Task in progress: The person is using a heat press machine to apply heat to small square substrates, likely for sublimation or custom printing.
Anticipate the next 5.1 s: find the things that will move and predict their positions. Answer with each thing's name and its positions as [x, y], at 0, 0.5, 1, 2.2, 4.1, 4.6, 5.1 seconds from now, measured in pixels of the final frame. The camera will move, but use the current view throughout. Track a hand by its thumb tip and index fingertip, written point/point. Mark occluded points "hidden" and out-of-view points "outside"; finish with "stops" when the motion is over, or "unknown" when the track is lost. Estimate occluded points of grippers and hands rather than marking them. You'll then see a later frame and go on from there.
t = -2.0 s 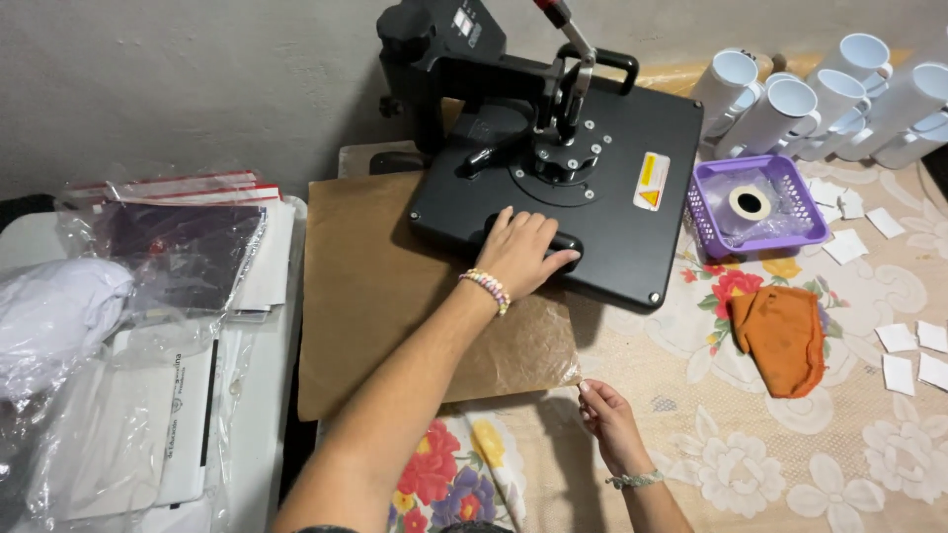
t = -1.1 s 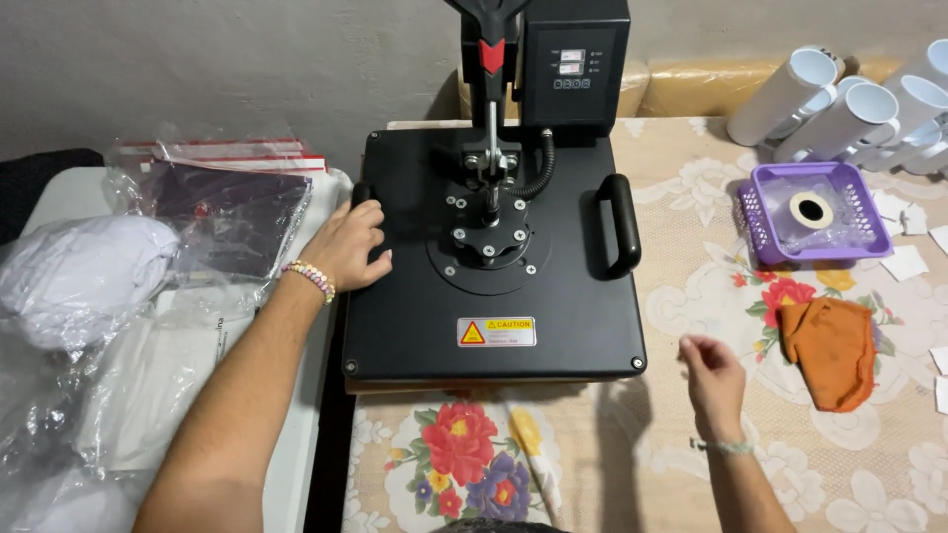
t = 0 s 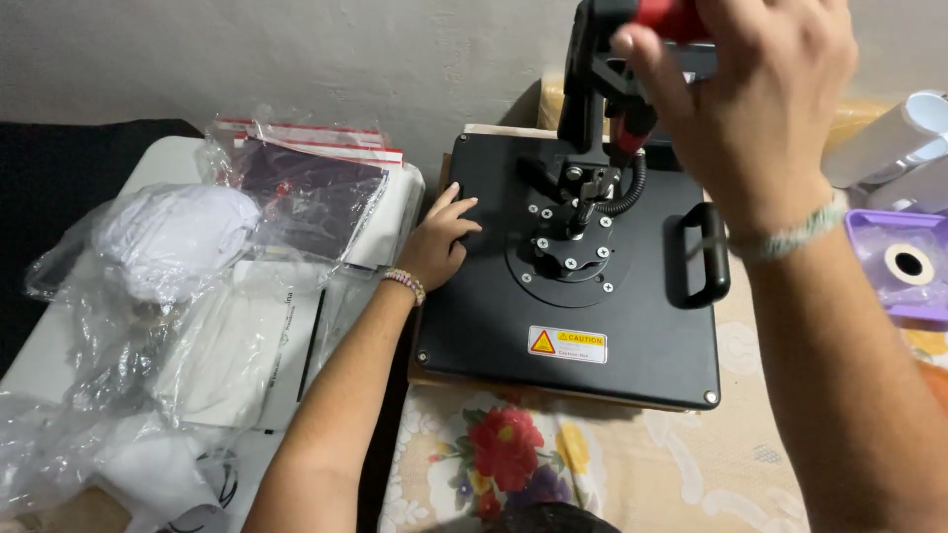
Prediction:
black swing-away heat press: [570, 255] [573, 256] [593, 246] [686, 257] hidden [615, 264] [664, 280]
left hand: [454, 241]/[477, 234] [494, 237]/[497, 219] [728, 433]/[690, 335] [665, 375]/[631, 335] unknown
right hand: [614, 29]/[670, 32] [591, 352]/[623, 304] [735, 258]/[715, 233] [817, 349]/[810, 344] [846, 443]/[844, 413] [830, 436]/[828, 405] [816, 428]/[819, 400]

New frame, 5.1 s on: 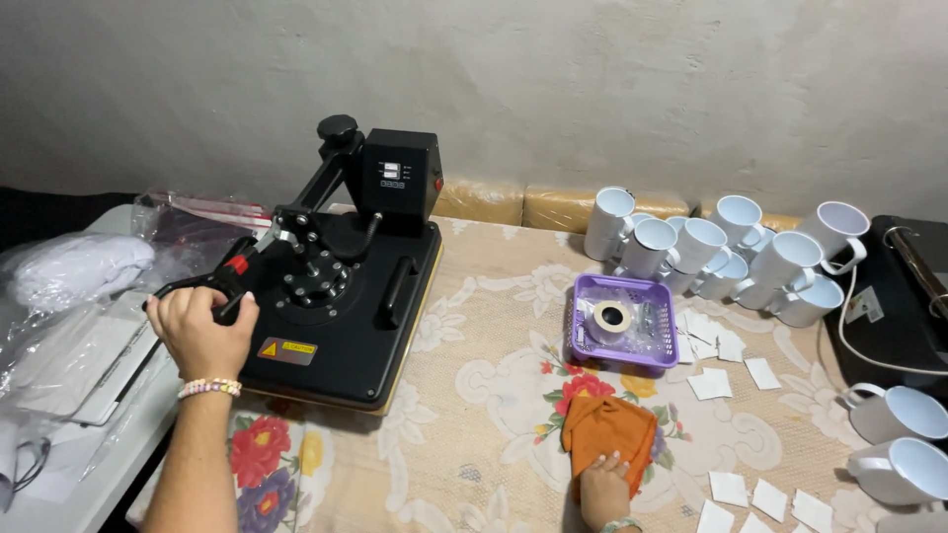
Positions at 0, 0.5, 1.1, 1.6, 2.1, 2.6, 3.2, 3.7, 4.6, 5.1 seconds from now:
black swing-away heat press: [323, 289] [305, 289] [294, 274] [291, 277] [293, 276] [289, 277] stops
left hand: [247, 298]/[225, 306] [252, 295]/[227, 303] [244, 328]/[218, 306] [224, 298]/[209, 312] [207, 305]/[207, 319] [209, 307]/[209, 320] [206, 306]/[206, 318] [213, 304]/[212, 318] [217, 304]/[215, 318] [203, 314]/[208, 319]
right hand: [597, 479]/[604, 452] [611, 478]/[614, 449] [390, 285]/[422, 261] [401, 288]/[433, 260] [416, 280]/[440, 274] [413, 277]/[439, 275] [413, 276]/[436, 274] [410, 275]/[436, 270] [407, 276]/[434, 266] [415, 272]/[433, 267]

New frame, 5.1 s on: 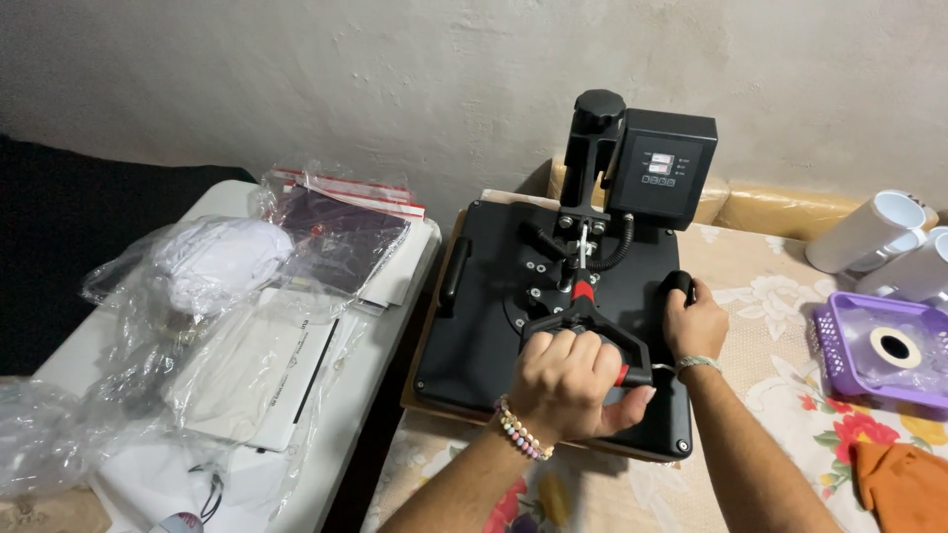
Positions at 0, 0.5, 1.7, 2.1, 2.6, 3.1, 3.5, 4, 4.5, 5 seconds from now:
left hand: [646, 386]/[595, 379] [634, 386]/[597, 380] [634, 386]/[596, 380] [638, 387]/[595, 379] [623, 390]/[599, 380] stops

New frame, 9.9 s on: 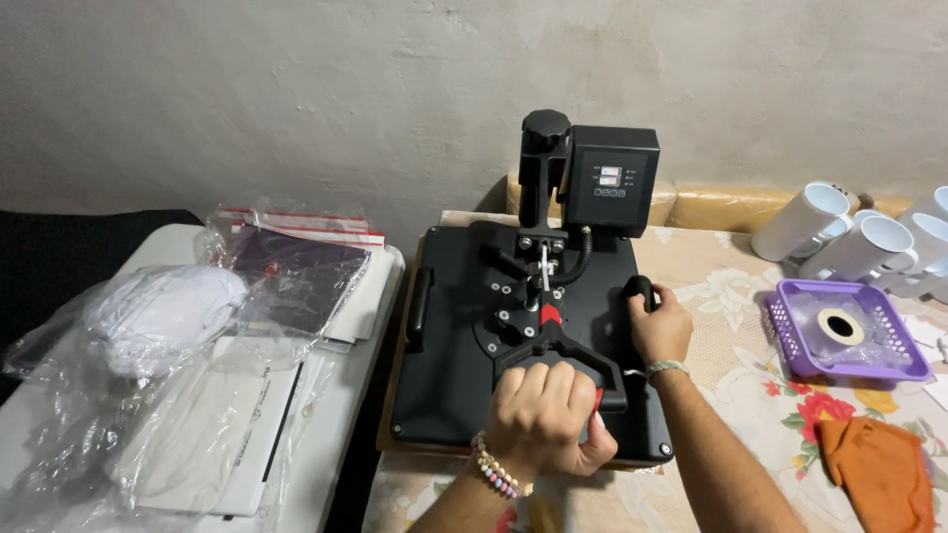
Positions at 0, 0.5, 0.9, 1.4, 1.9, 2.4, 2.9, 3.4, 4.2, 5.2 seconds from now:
left hand: [599, 414]/[575, 407] [600, 412]/[576, 407] [604, 409]/[575, 404] [599, 416]/[574, 407] [586, 412]/[580, 385] [613, 432]/[614, 385] [597, 425]/[605, 401] [611, 426]/[604, 382] [627, 431]/[604, 401] [626, 432]/[604, 400]

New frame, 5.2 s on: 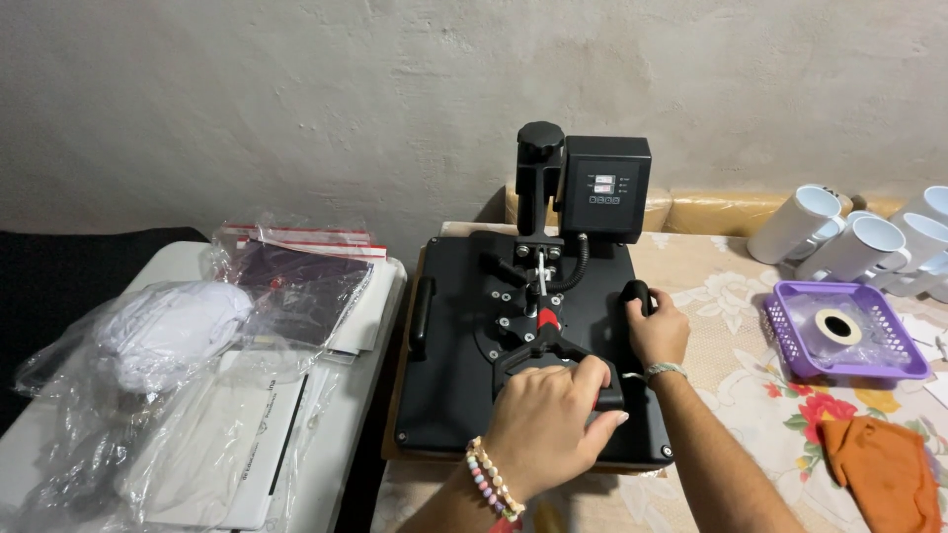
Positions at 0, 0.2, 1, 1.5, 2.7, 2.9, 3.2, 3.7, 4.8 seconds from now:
left hand: [620, 419]/[599, 390] [596, 422]/[598, 393] [580, 395]/[586, 366] [581, 356]/[588, 376] [572, 375]/[587, 355] [572, 375]/[587, 355] [569, 376]/[588, 355] [589, 399]/[594, 369] [568, 346]/[582, 344]
right hand: [635, 299]/[647, 293] [636, 299]/[647, 294] [635, 300]/[645, 294] [635, 300]/[646, 294] [600, 406]/[611, 388] [598, 406]/[608, 392] [609, 421]/[630, 414] [666, 404]/[665, 398] [697, 478]/[683, 475]

